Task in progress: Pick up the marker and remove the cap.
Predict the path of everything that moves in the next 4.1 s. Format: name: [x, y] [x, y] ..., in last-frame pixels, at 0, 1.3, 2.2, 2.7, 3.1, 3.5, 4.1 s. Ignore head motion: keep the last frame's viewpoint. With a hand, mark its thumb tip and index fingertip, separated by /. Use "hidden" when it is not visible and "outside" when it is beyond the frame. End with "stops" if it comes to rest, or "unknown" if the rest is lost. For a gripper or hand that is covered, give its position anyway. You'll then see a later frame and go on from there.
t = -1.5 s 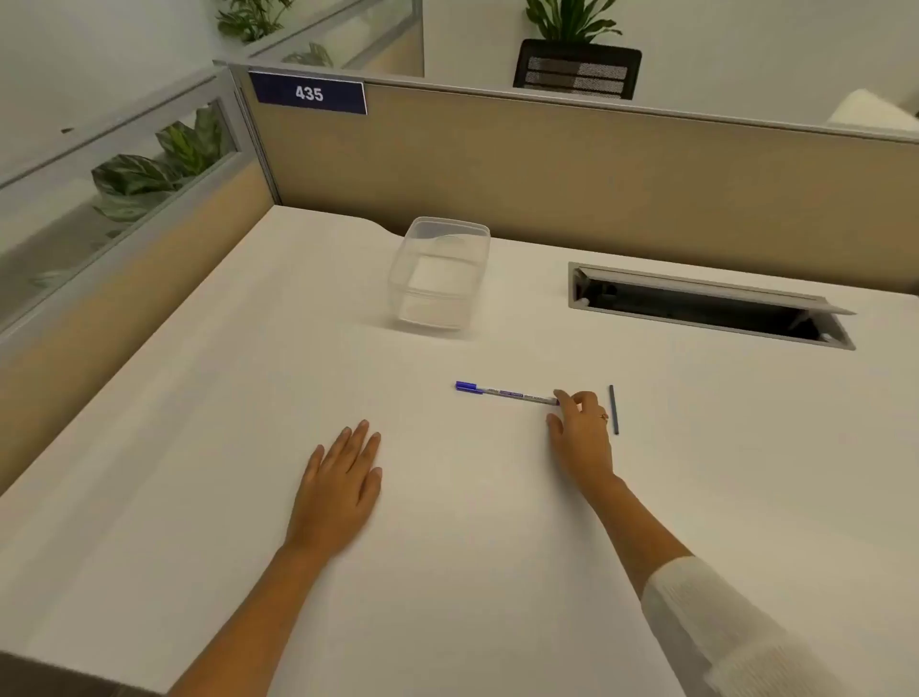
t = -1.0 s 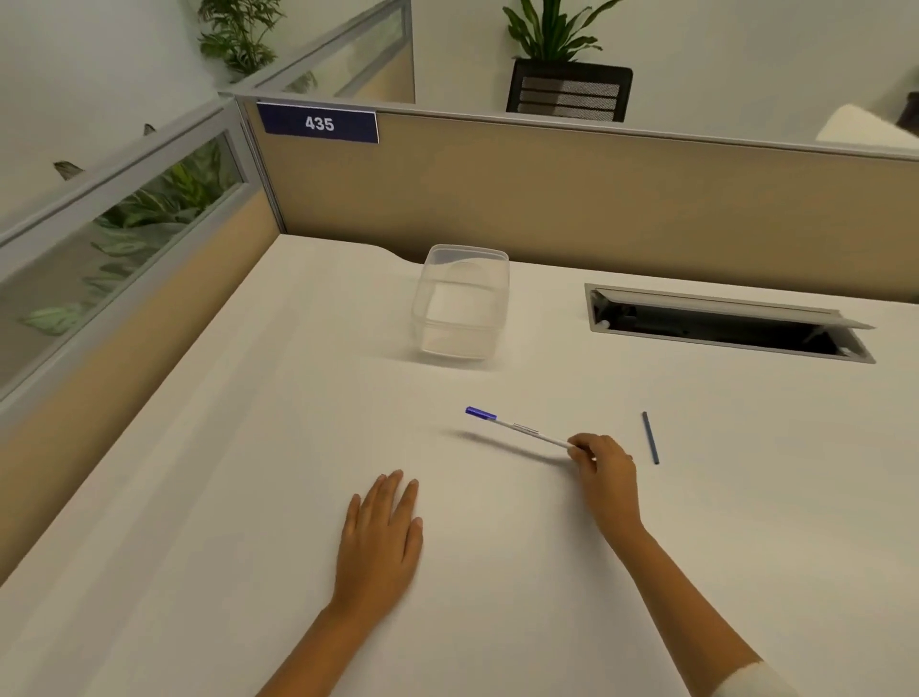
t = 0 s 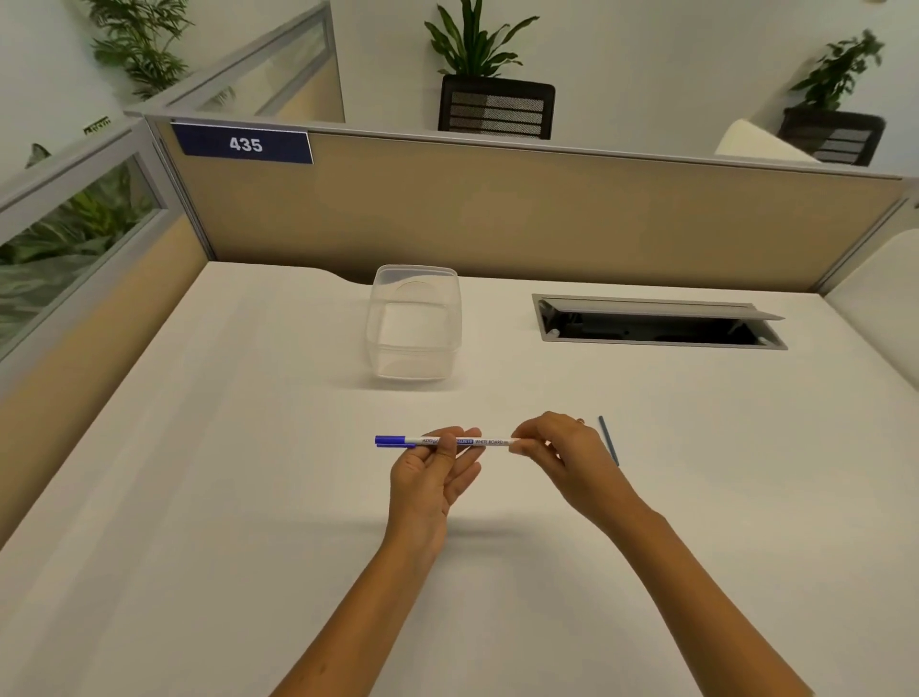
white marker with blue cap: [448, 441] [466, 393] [475, 395] [469, 398] [477, 399] [473, 402] [446, 435]
left hand: [449, 434]/[462, 430] [467, 383]/[480, 382] [476, 386]/[488, 384] [467, 389]/[478, 388] [477, 391]/[488, 390] [473, 394]/[484, 390] [448, 429]/[457, 424]
right hand: [518, 440]/[515, 444] [541, 397]/[548, 424] [543, 401]/[555, 425] [536, 412]/[538, 420] [550, 390]/[559, 431] [542, 409]/[544, 415] [556, 448]/[554, 451]

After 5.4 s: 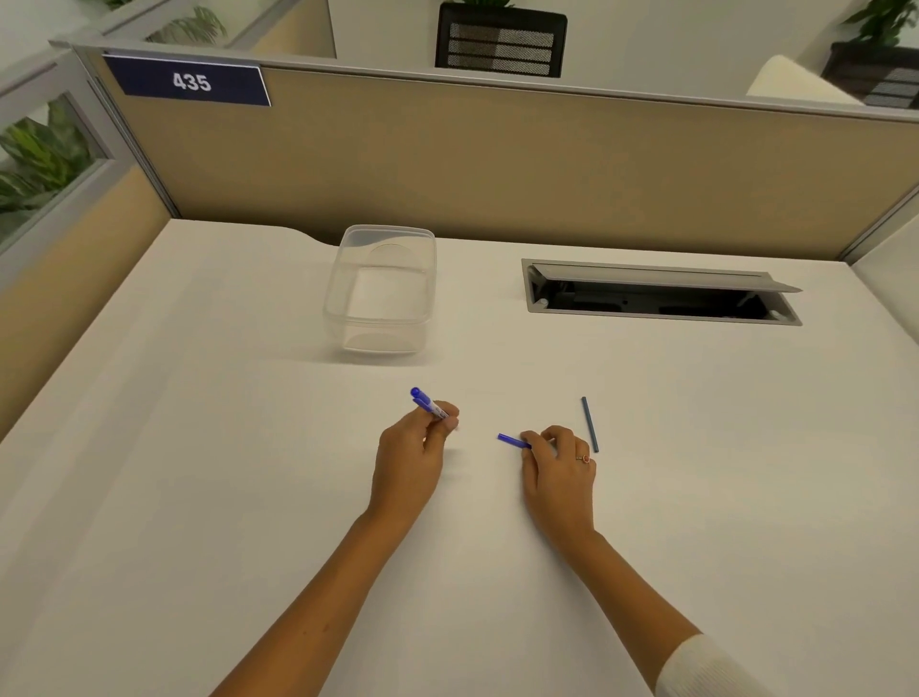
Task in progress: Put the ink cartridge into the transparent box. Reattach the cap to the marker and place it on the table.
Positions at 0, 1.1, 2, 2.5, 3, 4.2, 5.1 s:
white marker with blue cap: [435, 410] [337, 423] [329, 406] [321, 380] [315, 381] [339, 401] [395, 406]
thin dark blue ink cartridge: hidden [447, 450] [448, 427] [392, 268] [388, 293] stops
thin dark blue ink cartridge: [589, 424] [589, 424] [589, 424] hidden hidden [580, 423] [518, 411]
left hand: [445, 417]/[453, 413] [344, 434]/[354, 434] [332, 418]/[342, 408] [326, 391]/[334, 381] [320, 391]/[329, 381] [347, 415]/[351, 409] [411, 407]/[417, 398]
right hand: [536, 458]/[529, 442] [523, 453]/[520, 436] [460, 438]/[455, 438] [395, 268]/[400, 261] [391, 292]/[391, 280] [604, 451]/[600, 454] [523, 404]/[539, 391]

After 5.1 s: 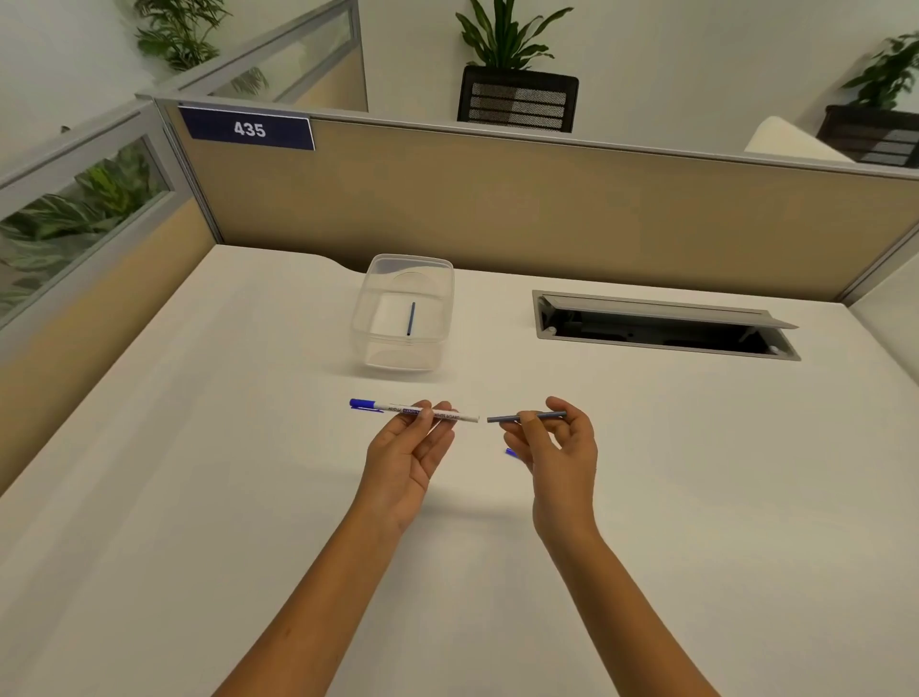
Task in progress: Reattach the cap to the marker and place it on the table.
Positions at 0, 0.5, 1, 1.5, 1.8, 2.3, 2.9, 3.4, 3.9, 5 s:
white marker with blue cap: [414, 411] [430, 414] [428, 406] [418, 423] [417, 431] [422, 432] [423, 421] [425, 404] [425, 409] [425, 394]
small blue end cap: [514, 454] [514, 454] [514, 454] [514, 449] [510, 418] [498, 421] [503, 428] [502, 417] hidden [503, 408]
left hand: [429, 412]/[434, 404] [443, 410]/[451, 405] [424, 411]/[439, 404] [431, 424]/[437, 412] [433, 429]/[438, 420] [437, 432]/[445, 421] [438, 419]/[443, 411] [434, 394]/[445, 394] [437, 398]/[447, 400] [436, 383]/[446, 387]
right hand: [530, 411]/[545, 400] [536, 407]/[549, 393] [497, 442]/[524, 401] [528, 462]/[522, 465] [528, 418]/[519, 418] [515, 416]/[507, 418] [504, 436]/[499, 424] [510, 406]/[500, 441] [500, 415]/[503, 432] [506, 389]/[500, 429]

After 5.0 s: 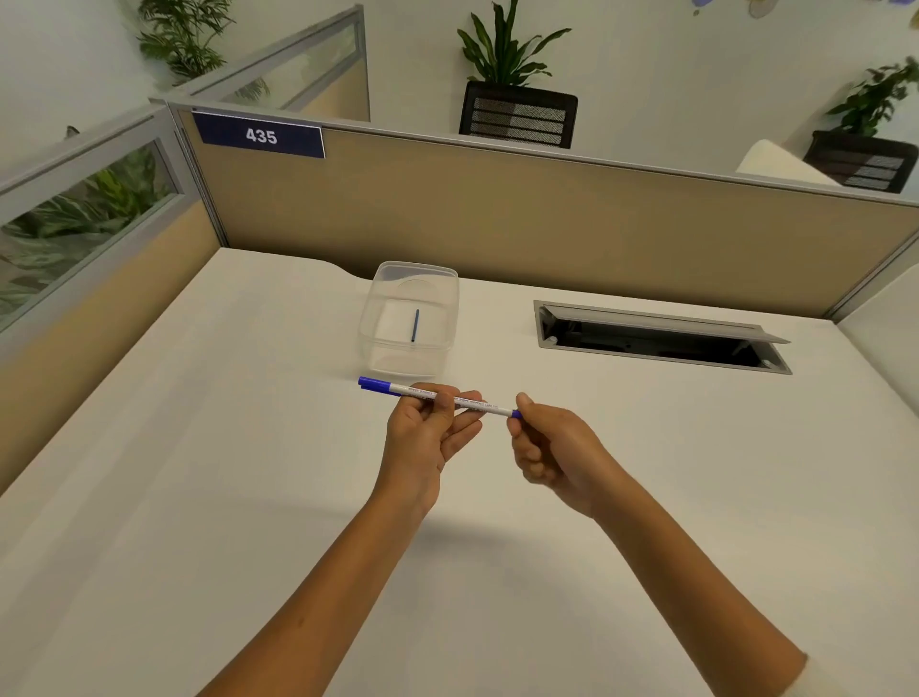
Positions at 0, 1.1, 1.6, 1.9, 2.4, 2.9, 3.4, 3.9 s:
white marker with blue cap: [438, 398] [444, 396] [448, 404] [458, 397] [461, 400] [456, 400] [471, 415] [469, 450]
left hand: [448, 388]/[458, 392] [457, 386]/[464, 387] [460, 393]/[468, 393] [472, 387]/[481, 387] [475, 392]/[484, 394] [471, 391]/[482, 390] [426, 406]/[434, 398] [421, 447]/[431, 439]
right hand: [517, 395]/[512, 434] [522, 397]/[523, 431] [522, 411]/[527, 429] [536, 407]/[523, 428] [537, 405]/[535, 442] [533, 410]/[528, 429] [534, 427]/[530, 415] [515, 456]/[510, 446]

